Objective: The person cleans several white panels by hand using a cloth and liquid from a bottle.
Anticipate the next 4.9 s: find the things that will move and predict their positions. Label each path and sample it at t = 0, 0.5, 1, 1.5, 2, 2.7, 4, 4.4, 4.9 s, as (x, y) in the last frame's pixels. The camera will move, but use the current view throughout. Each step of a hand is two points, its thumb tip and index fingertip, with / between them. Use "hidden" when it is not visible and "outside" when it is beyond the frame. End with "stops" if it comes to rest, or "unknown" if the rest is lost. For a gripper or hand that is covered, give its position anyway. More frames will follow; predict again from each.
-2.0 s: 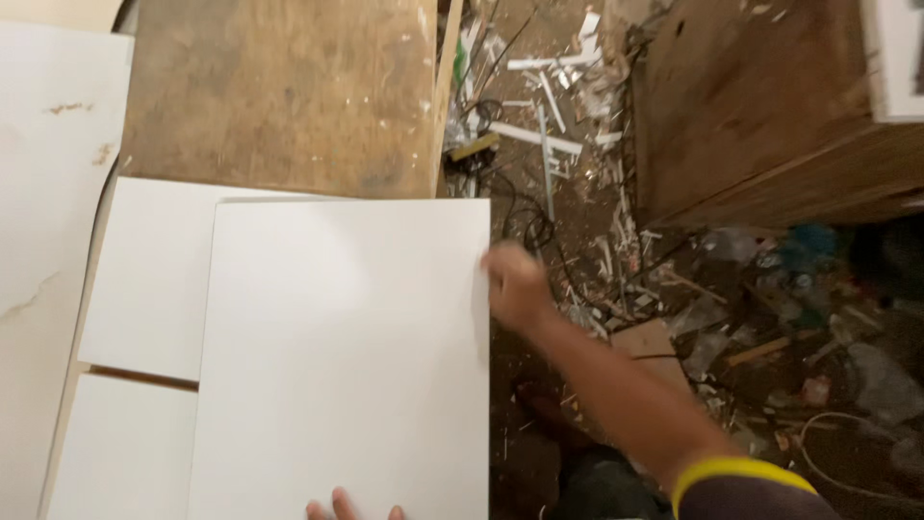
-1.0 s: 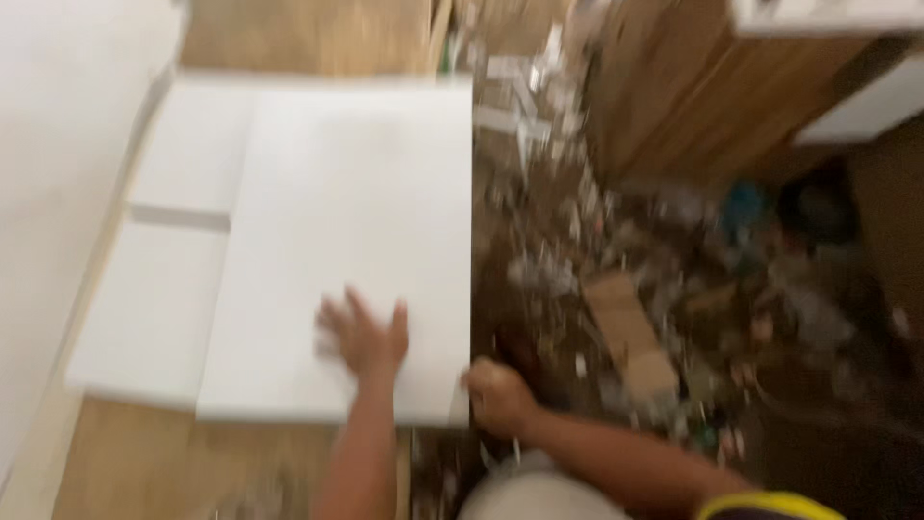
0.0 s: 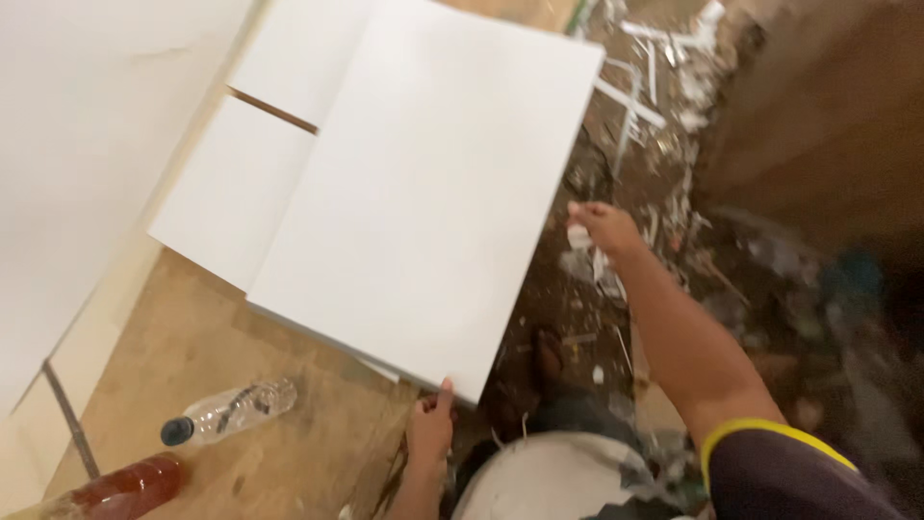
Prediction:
white panel with grey edges: (426, 188) (448, 205) (472, 207) (412, 221) (389, 225) (382, 230) stops
small white cloth: (579, 234) (587, 208) (551, 355) (543, 407) (491, 451) (559, 423) (570, 467) (533, 394) hidden
left hand: (446, 380)/(449, 406) (420, 388)/(409, 409) (272, 291)/(274, 302) (369, 303)/(322, 295) (364, 300)/(318, 282) (357, 339)/(317, 310) (412, 334)/(357, 294) (468, 453)/(455, 387) (354, 498)/(367, 488)
right hand: (573, 210)/(579, 218) (575, 179)/(585, 194) (537, 316)/(548, 336) (524, 395)/(539, 381) (475, 437)/(481, 416) (553, 414)/(557, 392) (576, 445)/(587, 441) (526, 393)/(539, 377) (378, 296)/(377, 296)

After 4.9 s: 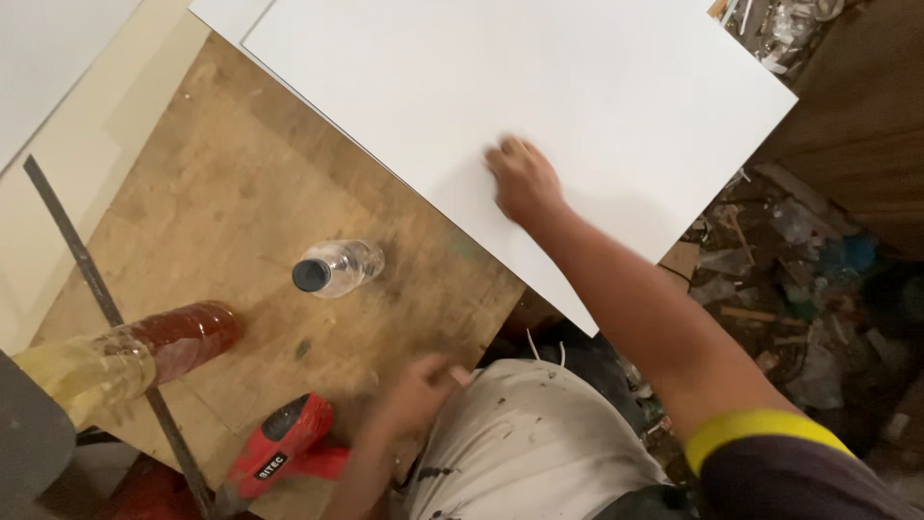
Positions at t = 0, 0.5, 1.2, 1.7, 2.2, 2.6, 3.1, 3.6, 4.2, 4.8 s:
small white cloth: hidden hidden (632, 356) (626, 357) (621, 349) (645, 287) (627, 309) (609, 331) (595, 341) (587, 329)
clear plastic bottle with black cap: (341, 267) (346, 270) (570, 328) (575, 325) (569, 321) (558, 285) (302, 241) (332, 245) stops
left hand: (458, 380)/(462, 372) (388, 285)/(297, 246) (557, 364)/(562, 304) (560, 355)/(558, 309) (559, 348)/(549, 307) (560, 317)/(526, 247) (327, 225)/(256, 219) (392, 288)/(335, 282) (561, 210)/(536, 159) (561, 211)/(536, 156)
right hand: (499, 169)/(496, 169) (610, 318)/(604, 307) (641, 347)/(635, 325) (633, 344)/(630, 324) (629, 339)/(626, 319) (635, 301)/(636, 289) (622, 314)/(615, 311) (605, 331)/(606, 328) (601, 350)/(600, 338) (594, 324)/(592, 315)

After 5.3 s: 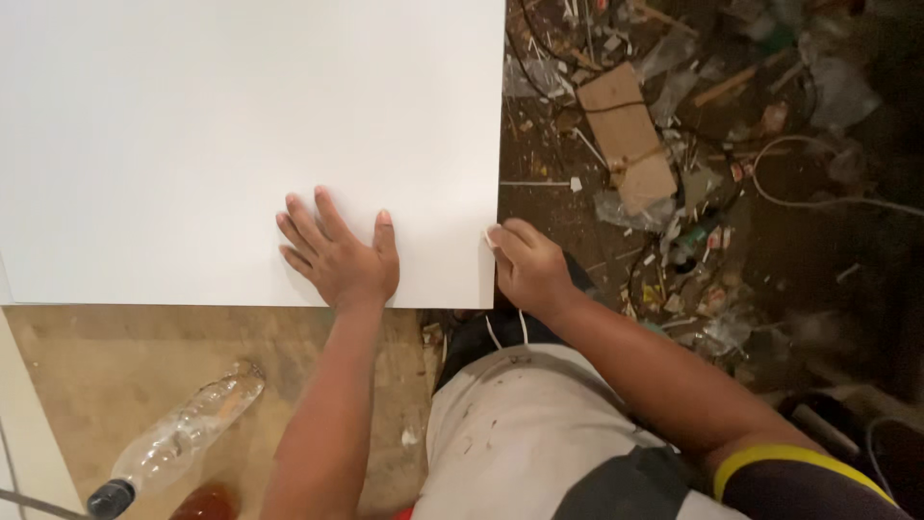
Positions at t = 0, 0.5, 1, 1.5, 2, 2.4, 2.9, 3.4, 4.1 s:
small white cloth: (491, 238) (494, 184) (497, 121) hidden hidden hidden hidden outside outside
right hand: (491, 233)/(490, 235) (495, 183)/(494, 190) (499, 112)/(497, 121) (515, 44)/(505, 47) outside (508, 10)/(495, 14) outside/(505, 12) outside outside

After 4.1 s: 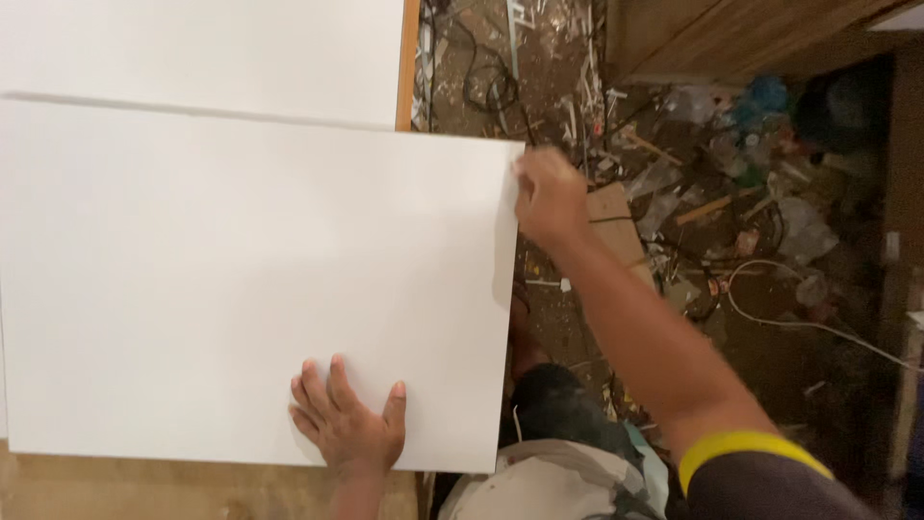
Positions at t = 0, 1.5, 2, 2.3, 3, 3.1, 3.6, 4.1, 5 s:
white panel with grey edges: (260, 292) (260, 292) (260, 292) (260, 292) (269, 264) (280, 274) (307, 227) (320, 206) (333, 217)
small white cloth: (517, 169) hidden hidden (532, 442) (604, 406) (607, 412) (601, 398) (563, 384) (530, 439)
left hand: (399, 386)/(334, 362) (402, 373)/(332, 350) (403, 371)/(333, 348) (402, 365)/(334, 343) (498, 321)/(491, 236) (500, 337)/(517, 263) (426, 459)/(495, 429) (262, 404)/(206, 434) (349, 348)/(271, 344)
right hand: (524, 170)/(516, 160) (498, 401)/(494, 401) (494, 446)/(492, 444) (530, 453)/(532, 443) (607, 406)/(605, 400) (609, 408)/(608, 399) (604, 378)/(604, 368) (556, 358)/(551, 355) (535, 442)/(528, 434)

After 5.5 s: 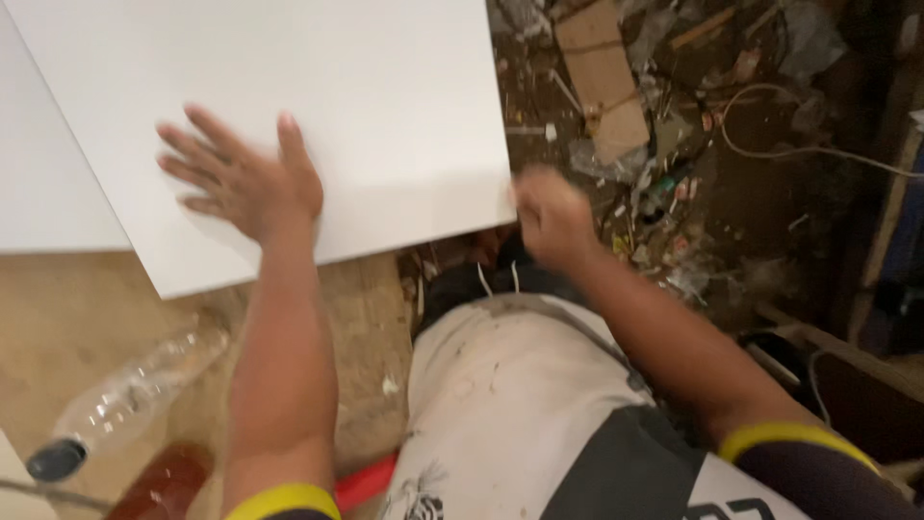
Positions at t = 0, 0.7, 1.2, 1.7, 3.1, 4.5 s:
small white cloth: (505, 170) (495, 106) hidden hidden outside hidden
left hand: (280, 112)/(181, 107) (290, 120)/(191, 109) (291, 119)/(189, 109) (295, 122)/(194, 110) (288, 121)/(191, 116) (291, 132)/(194, 125)
right hand: (518, 195)/(511, 191) (504, 121)/(499, 117) (502, 142)/(498, 147) (487, 165)/(477, 161) outside outside

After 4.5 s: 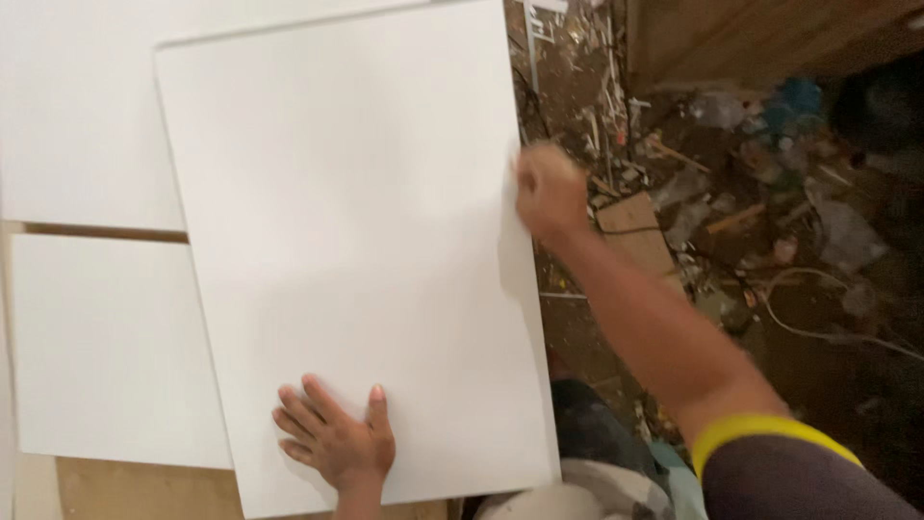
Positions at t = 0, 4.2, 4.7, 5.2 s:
small white cloth: hidden hidden (486, 63) (483, 112)
right hand: (534, 174)/(521, 175) (505, 183)/(492, 190) (487, 71)/(484, 69) (489, 126)/(493, 134)

